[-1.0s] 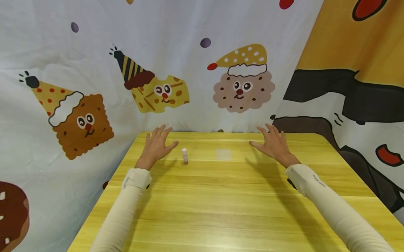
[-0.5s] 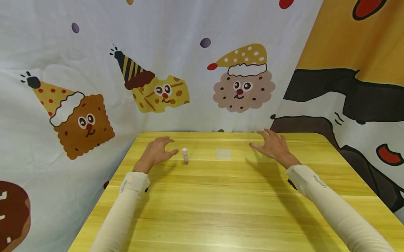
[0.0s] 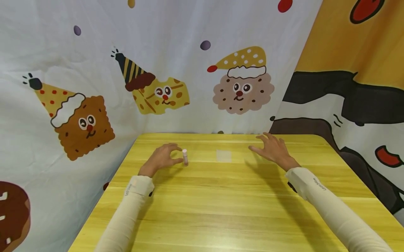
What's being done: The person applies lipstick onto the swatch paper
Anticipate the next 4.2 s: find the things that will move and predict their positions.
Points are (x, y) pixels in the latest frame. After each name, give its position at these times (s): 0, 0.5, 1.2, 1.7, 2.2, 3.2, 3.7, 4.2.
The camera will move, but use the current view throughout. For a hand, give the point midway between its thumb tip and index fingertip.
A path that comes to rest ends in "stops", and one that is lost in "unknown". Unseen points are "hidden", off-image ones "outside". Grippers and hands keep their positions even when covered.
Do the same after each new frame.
pink lipstick tube body: (186, 160) (186, 159) (185, 158) (189, 150) (194, 144) (206, 141) (210, 141) (212, 141)
pink lipstick cap with applicator wand: (185, 152) (185, 152) (185, 150) (190, 143) (197, 138) (212, 137) (217, 138) (218, 138)
left hand: (183, 156) (187, 161) (188, 159) (192, 152) (196, 146) (209, 143) (213, 142) (215, 143)

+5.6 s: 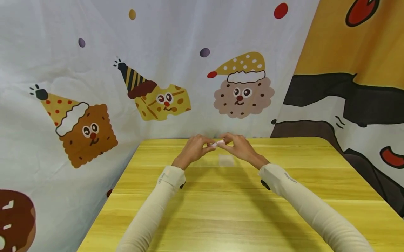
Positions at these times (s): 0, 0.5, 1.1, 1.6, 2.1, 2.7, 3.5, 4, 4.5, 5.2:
right hand: (219, 143) (220, 144) (219, 144) (219, 143) (219, 146) (220, 146) (220, 148) (220, 146) (225, 148) (228, 149)

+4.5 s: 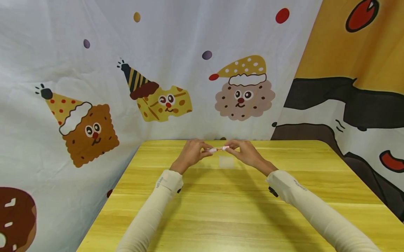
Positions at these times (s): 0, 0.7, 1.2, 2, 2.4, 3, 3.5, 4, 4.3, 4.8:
pink lipstick tube body: (212, 150) (210, 152) (206, 152) (193, 153) (190, 155) (189, 157) stops
pink lipstick cap with applicator wand: (225, 148) (227, 149) (233, 148) (237, 150) (237, 151) stops
left hand: (214, 152) (212, 154) (208, 154) (195, 155) (192, 157) stops
right hand: (226, 149) (229, 150) (235, 150) (239, 152) (240, 153) stops

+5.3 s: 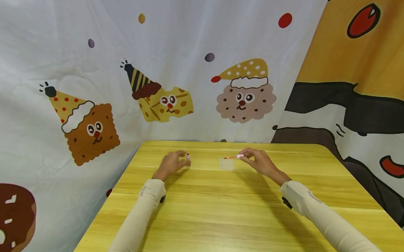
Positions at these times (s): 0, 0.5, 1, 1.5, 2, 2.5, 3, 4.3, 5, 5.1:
left hand: (189, 158) (199, 146) (221, 152) (224, 161) stops

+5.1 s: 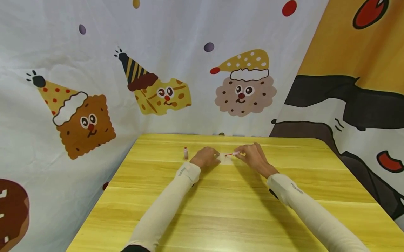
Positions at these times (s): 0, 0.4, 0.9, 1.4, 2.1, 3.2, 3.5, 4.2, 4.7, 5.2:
pink lipstick tube body: (186, 153) (186, 153) (186, 153) (186, 153) (186, 153) (186, 153) (186, 153) (186, 152) (193, 150) (204, 149)
pink lipstick cap with applicator wand: (235, 153) (235, 156) (236, 159) (239, 149) (242, 149) (240, 149) (238, 149) (237, 151) (234, 148) (226, 146)
left hand: (221, 158) (221, 158) (221, 158) (222, 158) (222, 155) (191, 145) (188, 152) (188, 155) (195, 154) (205, 153)
right hand: (236, 154) (236, 157) (237, 160) (241, 150) (244, 150) (242, 150) (240, 150) (240, 152) (236, 149) (229, 146)

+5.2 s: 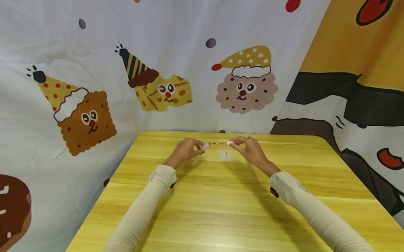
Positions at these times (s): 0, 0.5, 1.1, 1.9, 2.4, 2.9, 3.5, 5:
pink lipstick tube body: (205, 146) (209, 148) (213, 149) (217, 150) stops
pink lipstick cap with applicator wand: (227, 143) (227, 145) (227, 146) (227, 148) (227, 148) stops
left hand: (206, 150) (209, 151) (212, 152) (216, 153) stops
right hand: (231, 143) (230, 145) (229, 146) (229, 148) (227, 148) (228, 149) stops

